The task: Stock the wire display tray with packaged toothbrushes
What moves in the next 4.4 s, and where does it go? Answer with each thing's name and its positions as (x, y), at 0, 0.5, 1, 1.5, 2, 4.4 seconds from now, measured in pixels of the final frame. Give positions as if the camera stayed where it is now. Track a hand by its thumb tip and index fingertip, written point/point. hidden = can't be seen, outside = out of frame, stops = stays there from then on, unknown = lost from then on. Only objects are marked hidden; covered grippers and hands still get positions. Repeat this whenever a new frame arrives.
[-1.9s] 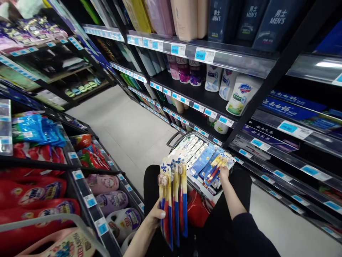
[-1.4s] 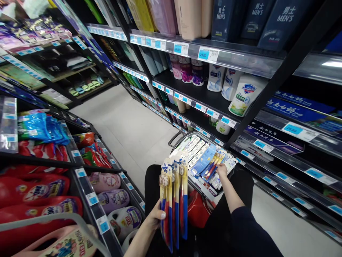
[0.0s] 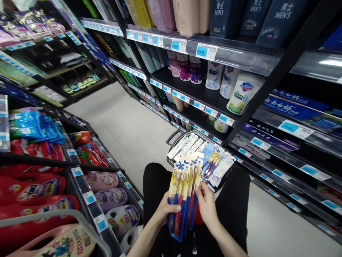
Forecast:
red and blue toothbrush twin pack: (194, 193) (228, 186) (236, 181) (215, 174) (210, 164) (209, 165)
red and blue toothbrush twin pack: (185, 198) (174, 193) (170, 191) (171, 191) (167, 196) hidden
red and blue toothbrush twin pack: (177, 198) (165, 195) (161, 193) (162, 193) (158, 198) (177, 199)
left hand: (181, 208)/(184, 189) (168, 201)/(171, 190) (162, 199)/(167, 189) (163, 199)/(168, 188) (160, 203)/(163, 192) (178, 189)/(179, 183)
right hand: (196, 186)/(196, 193) (219, 178)/(219, 179) (228, 174)/(228, 176) (220, 167)/(218, 171) (205, 155)/(206, 159) unknown

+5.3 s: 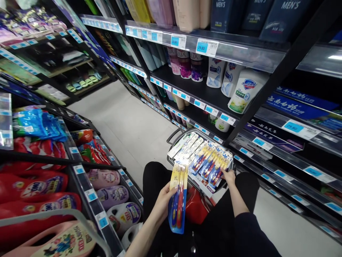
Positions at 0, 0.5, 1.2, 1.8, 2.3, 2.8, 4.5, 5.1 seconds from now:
red and blue toothbrush twin pack: (178, 196) (177, 196) (189, 192) (186, 180) (187, 145) (194, 148) hidden hidden
slim white toothbrush pack: hidden hidden hidden hidden hidden hidden (269, 183) (251, 185)
left hand: (180, 186)/(181, 182) (180, 186)/(180, 183) (187, 185)/(188, 181) (188, 189)/(194, 171) (191, 151)/(186, 143) (197, 152)/(193, 144) unknown

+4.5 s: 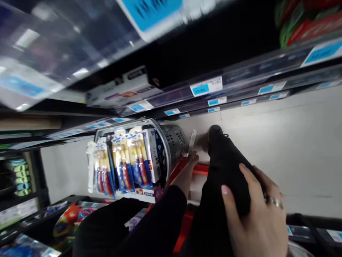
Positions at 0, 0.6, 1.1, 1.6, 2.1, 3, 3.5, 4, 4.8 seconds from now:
slim white toothbrush pack: (192, 141) (201, 141) (204, 142) outside (140, 178) (161, 150) (164, 145) (162, 146) (165, 142)

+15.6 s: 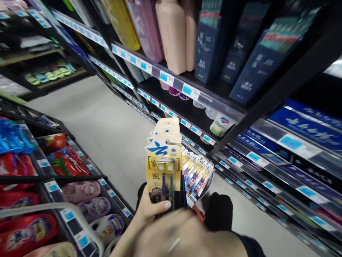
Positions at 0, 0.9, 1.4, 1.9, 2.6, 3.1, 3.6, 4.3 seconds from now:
bunch of black and gold toothbrush packs: (165, 175) (213, 227) (219, 200) (223, 182) (222, 183) (213, 183) (180, 200) (183, 197)
yellow-topped toothbrush twin pack: hidden hidden (153, 169) (160, 162) (167, 155) (166, 161) stops
left hand: (170, 200)/(169, 184) outside/(207, 234) (156, 173)/(152, 164) unknown
right hand: (206, 225)/(193, 211) (217, 234)/(211, 220) unknown

